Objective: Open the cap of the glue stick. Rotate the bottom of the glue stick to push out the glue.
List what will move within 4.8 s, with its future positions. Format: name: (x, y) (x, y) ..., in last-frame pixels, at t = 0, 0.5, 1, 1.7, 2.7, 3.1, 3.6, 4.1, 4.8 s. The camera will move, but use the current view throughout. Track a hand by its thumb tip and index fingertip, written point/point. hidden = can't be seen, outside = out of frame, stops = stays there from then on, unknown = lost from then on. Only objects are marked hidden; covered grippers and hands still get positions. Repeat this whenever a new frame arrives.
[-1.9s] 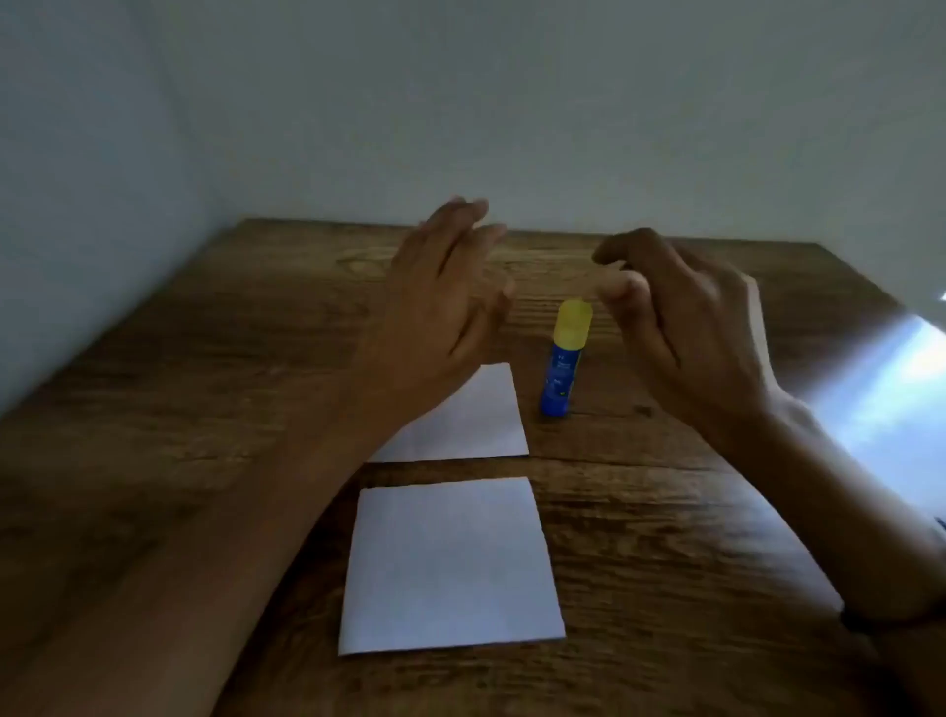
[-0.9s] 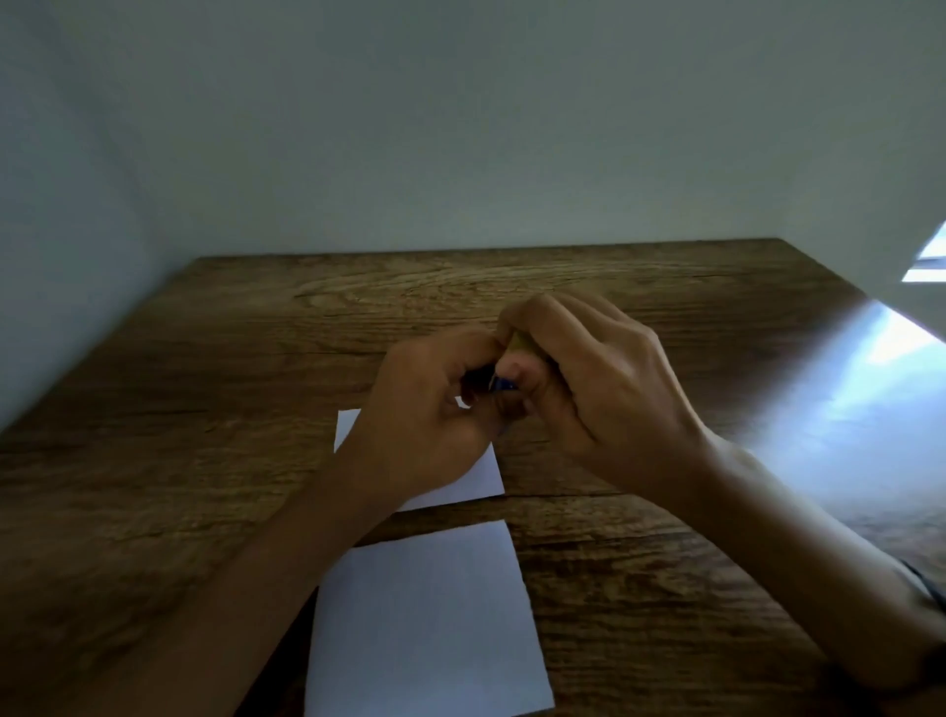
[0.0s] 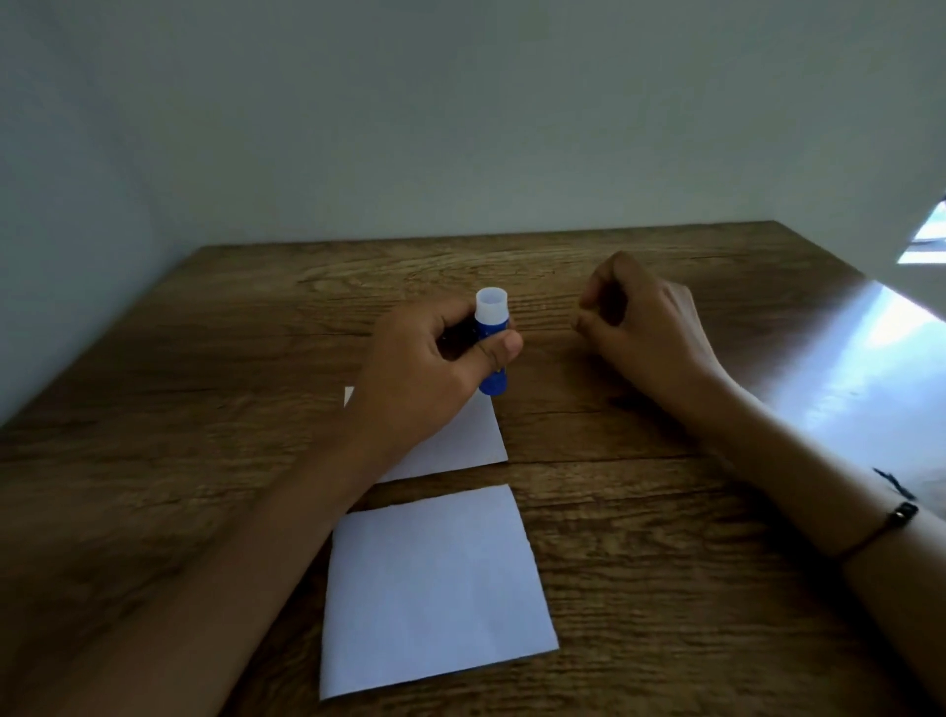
blue glue stick: (492, 340) (471, 319) (468, 318) (458, 320) (459, 322) (453, 319) (457, 318) (456, 317) (458, 310)
yellow glue stick cap: (562, 326) (582, 333) hidden hidden hidden hidden hidden hidden hidden
left hand: (517, 333)/(513, 313) (489, 303)/(489, 290) (486, 302)/(488, 297) (480, 302)/(479, 301) (479, 300)/(479, 301) (476, 295)/(475, 296) stops
right hand: (576, 312)/(585, 294) (512, 309)/(524, 269) (496, 345)/(478, 342) (489, 358)/(471, 344) (490, 348)/(467, 350) (487, 341)/(466, 352) (476, 355)/(469, 343) (484, 340)/(470, 351) (480, 341)/(473, 333)

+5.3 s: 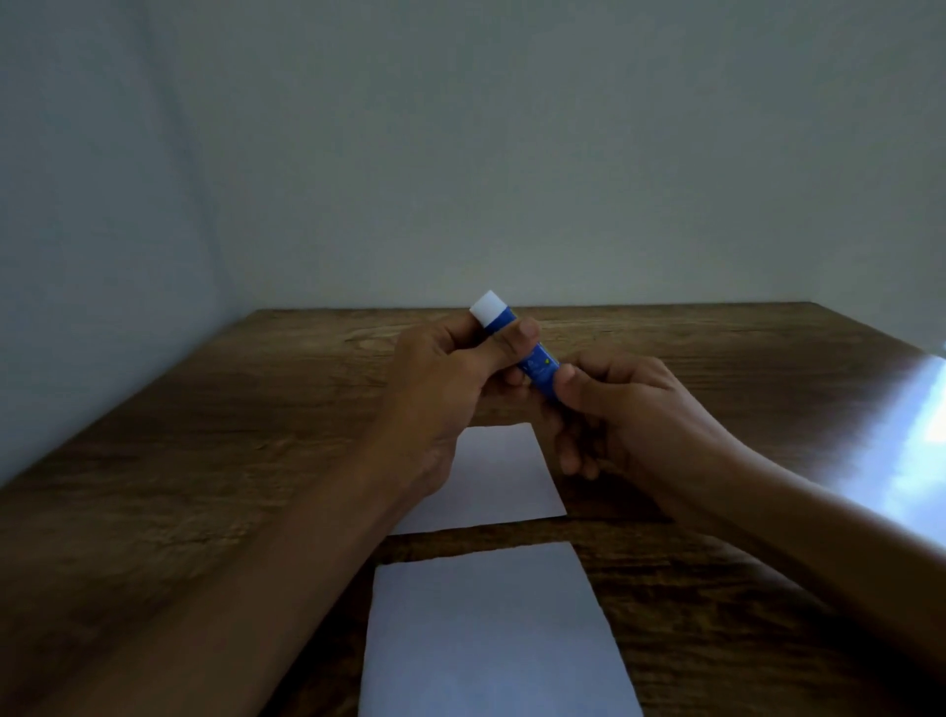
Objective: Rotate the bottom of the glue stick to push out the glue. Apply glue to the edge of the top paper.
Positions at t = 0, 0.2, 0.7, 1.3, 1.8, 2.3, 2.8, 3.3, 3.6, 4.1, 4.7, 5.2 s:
blue glue stick: (522, 346) (519, 344) (523, 343) (522, 343) (520, 343) (513, 342) (521, 342) (515, 342) (517, 340) (514, 338) (591, 306) (603, 342)
white paper square: (476, 478) (476, 478) (476, 478) (476, 478) (476, 478) (476, 478) (476, 478) (476, 478) (476, 478) (476, 478) (476, 478) (500, 472)
left hand: (542, 333)/(543, 335) (538, 334)/(538, 333) (542, 332)/(542, 331) (543, 333)/(540, 337) (546, 336)/(545, 338) (537, 329)/(537, 332) (543, 333)/(544, 333) (541, 330)/(543, 331) (549, 330)/(550, 335) (542, 332)/(540, 333) (549, 383)/(534, 389) (534, 471)/(544, 422)
right hand: (545, 366)/(539, 401) (531, 389)/(532, 378) (545, 365)/(535, 387) (528, 384)/(522, 382) (537, 374)/(533, 386) (549, 368)/(522, 389) (548, 390)/(525, 385) (558, 360)/(512, 396) (552, 376)/(521, 397) (551, 381)/(533, 373) (625, 289)/(593, 300) (595, 319)/(604, 322)

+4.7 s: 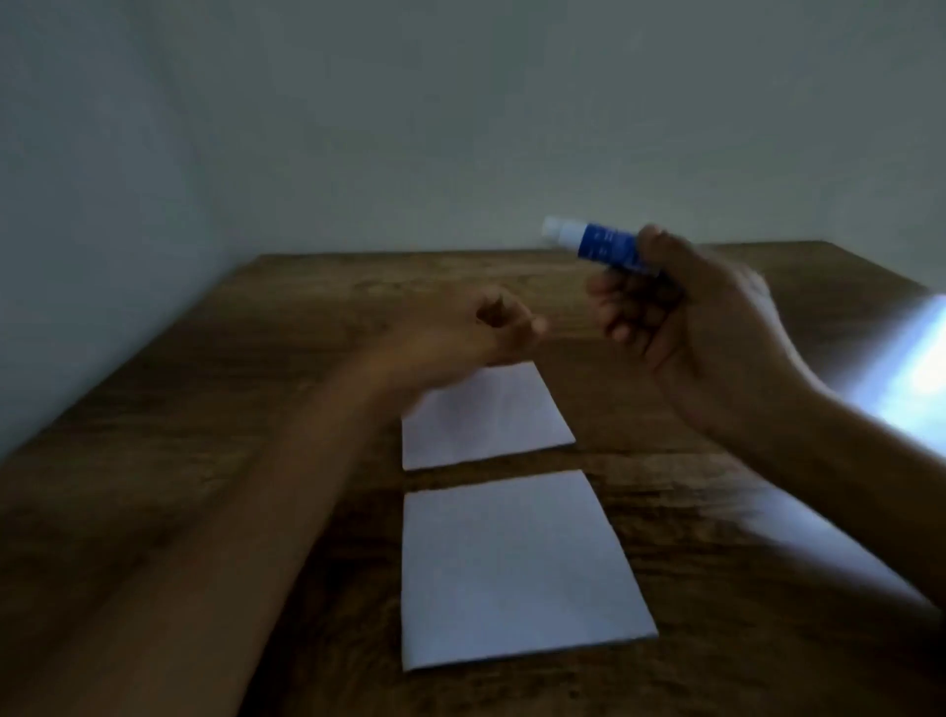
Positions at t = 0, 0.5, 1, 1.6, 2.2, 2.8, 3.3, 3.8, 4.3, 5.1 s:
blue glue stick: (608, 245) (618, 282) (570, 297) (563, 301) (586, 324) (629, 352) (604, 292) (591, 288) (565, 295) (571, 311)
white paper square: (480, 415) (514, 408) (519, 404) (519, 406) (519, 402) (516, 391) (516, 391) (520, 397) stops
left hand: (564, 323)/(547, 330) (546, 407)/(555, 362) (551, 402)/(558, 358) (552, 403)/(558, 360) (552, 399)/(556, 358) (546, 384)/(528, 349) (563, 405)/(550, 358) (569, 411)/(562, 359) (569, 416)/(557, 359) (557, 409)/(557, 357)
right hand: (644, 227)/(610, 239) (610, 259)/(620, 262) (554, 298)/(565, 279) (543, 307)/(556, 282) (563, 336)/(579, 304) (603, 363)/(614, 330) (584, 293)/(603, 276) (571, 286)/(591, 266) (544, 297)/(562, 267) (547, 319)/(561, 288)

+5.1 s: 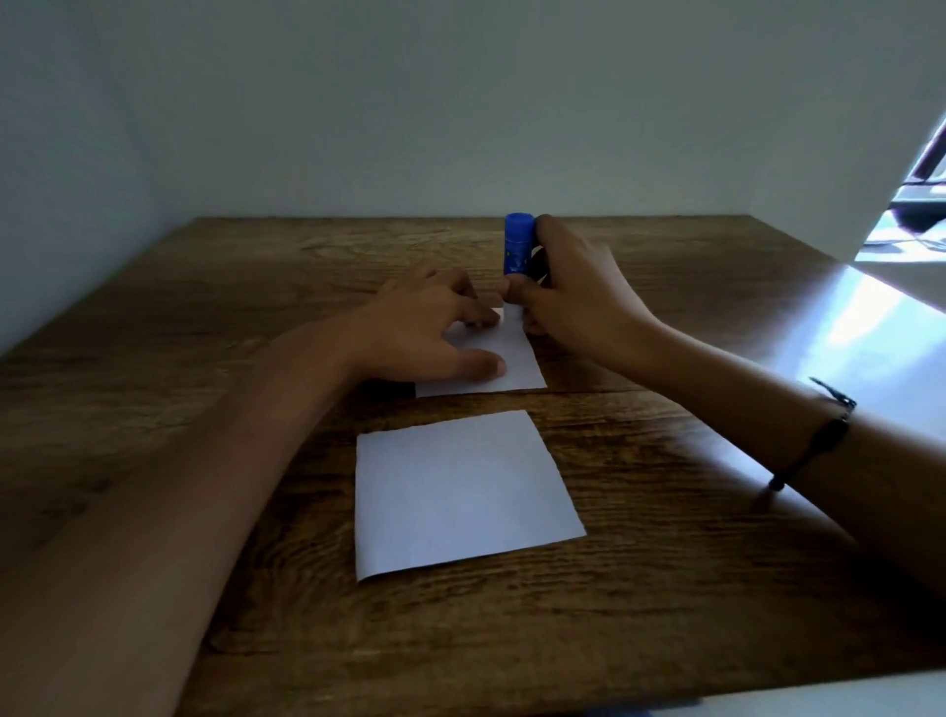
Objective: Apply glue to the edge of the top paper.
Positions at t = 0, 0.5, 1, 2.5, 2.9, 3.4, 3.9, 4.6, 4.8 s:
blue glue stick: (517, 268) (531, 298) (566, 292) (522, 267) (532, 289) (563, 282) (578, 263) (520, 250) (520, 255)
left hand: (505, 359)/(506, 314) (505, 359)/(506, 317) (497, 332)/(479, 301) (508, 354)/(512, 324) (511, 353)/(509, 324) (520, 343)/(483, 324) (510, 342)/(496, 310) (511, 354)/(511, 314) (510, 353)/(511, 314)
right hand: (495, 275)/(508, 246) (506, 311)/(528, 285) (540, 301)/(557, 279) (501, 270)/(514, 239) (508, 298)/(524, 271) (535, 289)/(550, 267) (556, 262)/(572, 247) (497, 254)/(516, 230) (499, 260)/(515, 234)

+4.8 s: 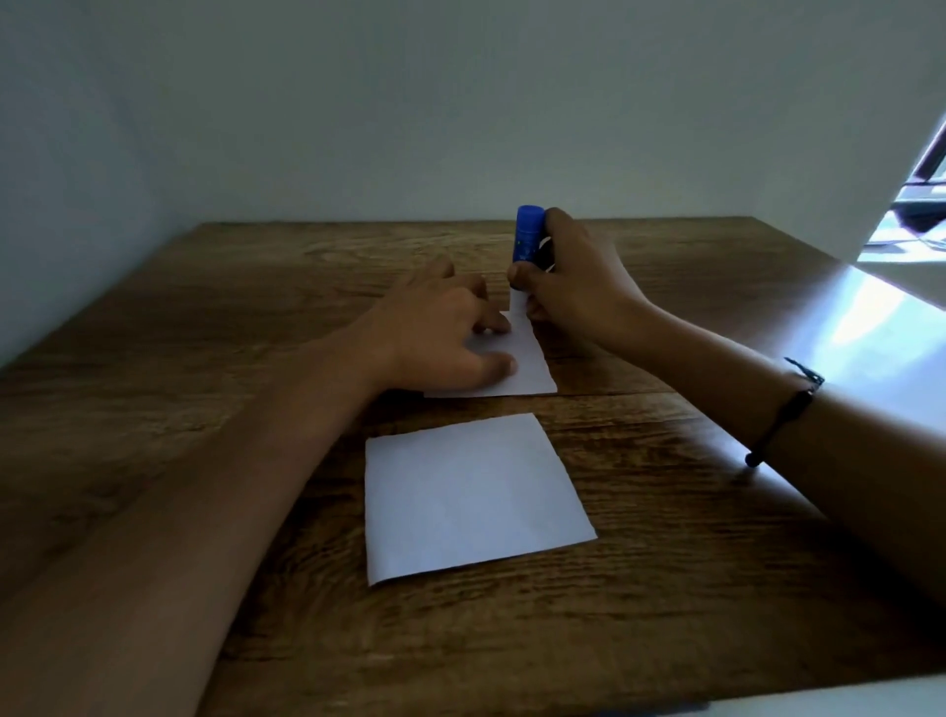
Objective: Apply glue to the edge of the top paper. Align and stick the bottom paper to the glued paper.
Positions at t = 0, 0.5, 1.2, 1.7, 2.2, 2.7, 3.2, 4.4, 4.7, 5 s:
blue glue stick: (525, 259) (532, 279) (557, 319) (574, 276) (606, 281) (608, 294) stops
white paper square: (480, 353) (480, 353) (480, 353) (484, 350) (480, 348) (475, 355) (475, 355) (456, 366) (479, 417) (520, 505)
white paper square: (469, 494) (469, 494) (469, 494) (469, 494) (469, 494) (469, 494) (469, 494) (577, 406) (636, 357) (633, 394)
left hand: (516, 356)/(515, 317) (518, 357)/(514, 321) (514, 357)/(514, 316) (508, 332)/(525, 312) (514, 344)/(500, 322) (519, 347)/(492, 331) (516, 347)/(489, 330) (482, 332)/(467, 336) (511, 379)/(482, 377) (560, 425)/(518, 428)
right hand: (504, 263)/(520, 237) (509, 286)/(520, 254) (532, 334)/(545, 304) (581, 250)/(558, 244) (582, 271)/(588, 292) (584, 289)/(601, 304) (606, 303)/(631, 334) (618, 362)/(610, 375) (654, 353)/(647, 356) (657, 363)/(661, 368)

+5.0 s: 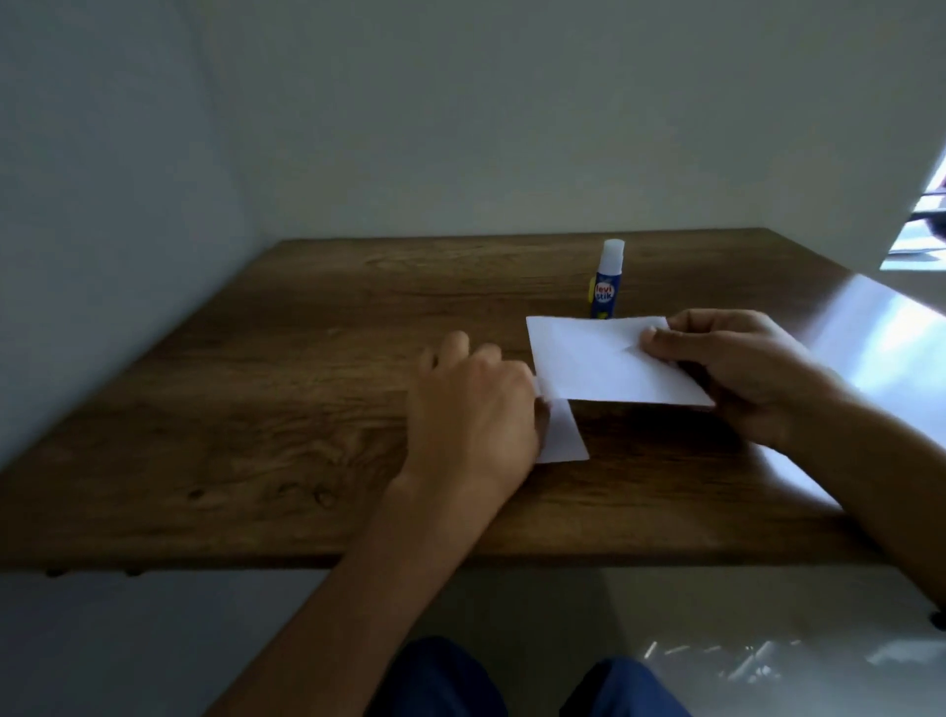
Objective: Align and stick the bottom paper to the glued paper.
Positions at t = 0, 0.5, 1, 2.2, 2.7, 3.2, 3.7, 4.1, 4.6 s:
white paper square: (517, 426) (466, 452) (466, 452) (466, 452) (466, 452) (466, 452) (466, 452) (466, 452) (471, 441)
white paper square: (612, 361) (576, 371) (529, 399) (515, 426) (500, 413) (496, 413) (497, 419) stops
left hand: (556, 383)/(525, 387) (417, 383)/(439, 358) (415, 393)/(427, 353) (416, 451)/(447, 388) (460, 467)/(452, 380) (436, 448)/(437, 427) (441, 461)/(445, 445) (452, 466)/(455, 448) (447, 423)/(463, 382)
right hand: (633, 339)/(638, 344) (593, 337)/(594, 337) (554, 341)/(560, 342) (546, 369)/(547, 372) (536, 351)/(538, 355) (537, 356)/(537, 356) (540, 370)/(539, 360) (538, 385)/(538, 350) (551, 398)/(533, 371)

